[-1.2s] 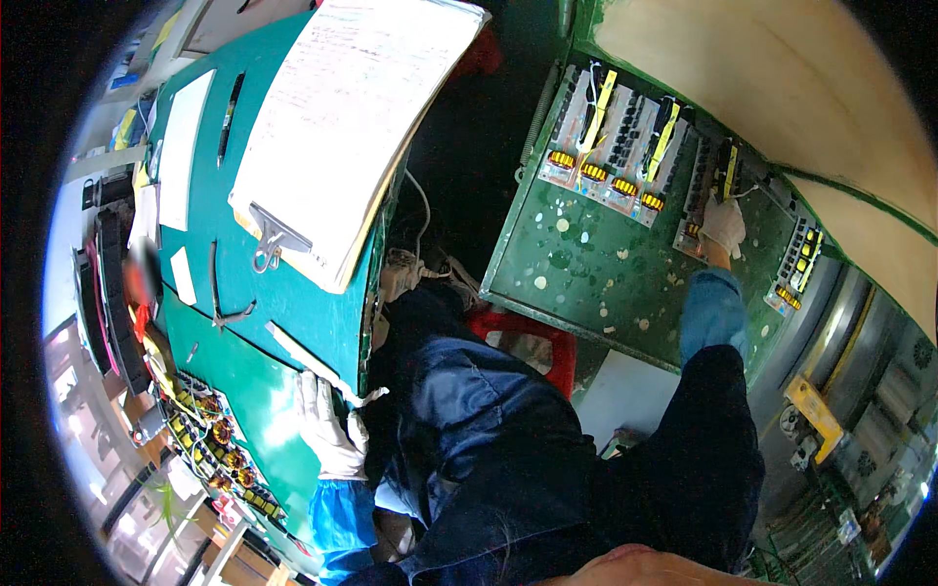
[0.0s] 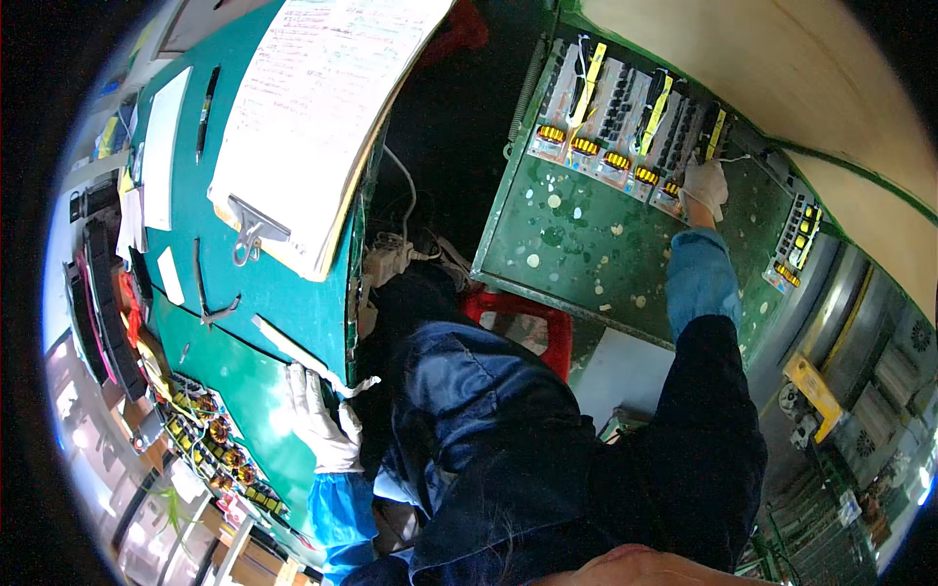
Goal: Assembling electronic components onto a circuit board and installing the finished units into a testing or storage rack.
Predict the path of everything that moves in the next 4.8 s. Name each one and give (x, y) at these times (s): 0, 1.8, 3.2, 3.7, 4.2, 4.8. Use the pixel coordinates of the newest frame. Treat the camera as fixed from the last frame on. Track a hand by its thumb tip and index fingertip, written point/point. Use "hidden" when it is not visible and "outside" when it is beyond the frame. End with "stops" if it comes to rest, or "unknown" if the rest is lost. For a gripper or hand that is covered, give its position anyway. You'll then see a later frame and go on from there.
circuit board with yellow coils and cables: (693, 161) (680, 196) stops
circuit board with yellow coils and cables: hidden (201, 501) (190, 476) (259, 518) (302, 530) (307, 499)
left hand: (339, 399)/(308, 371) (352, 402)/(312, 388) (182, 484)/(179, 501) (246, 519)/(231, 506) (306, 505)/(296, 493) (316, 514)/(311, 495)
right hand: (689, 155)/(709, 168) (514, 212)/(503, 174) (336, 440)/(327, 439) (335, 548)/(282, 531) (346, 518)/(314, 510) (283, 441)/(258, 453)

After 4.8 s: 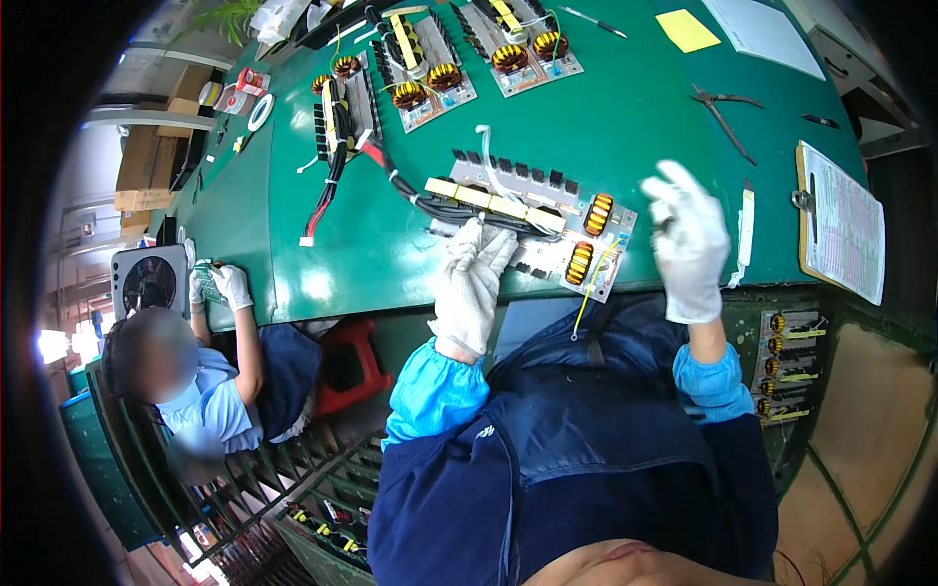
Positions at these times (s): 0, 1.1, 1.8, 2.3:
circuit board with yellow coils and cables: (528, 224) (562, 226) (559, 232) (569, 250)
left hand: (463, 233)/(477, 216) (577, 248)/(563, 211) (557, 237)/(564, 205) (554, 254)/(566, 240)
right hand: (666, 210)/(657, 177) (691, 228)/(688, 207) (685, 227)/(677, 215) (696, 230)/(685, 217)

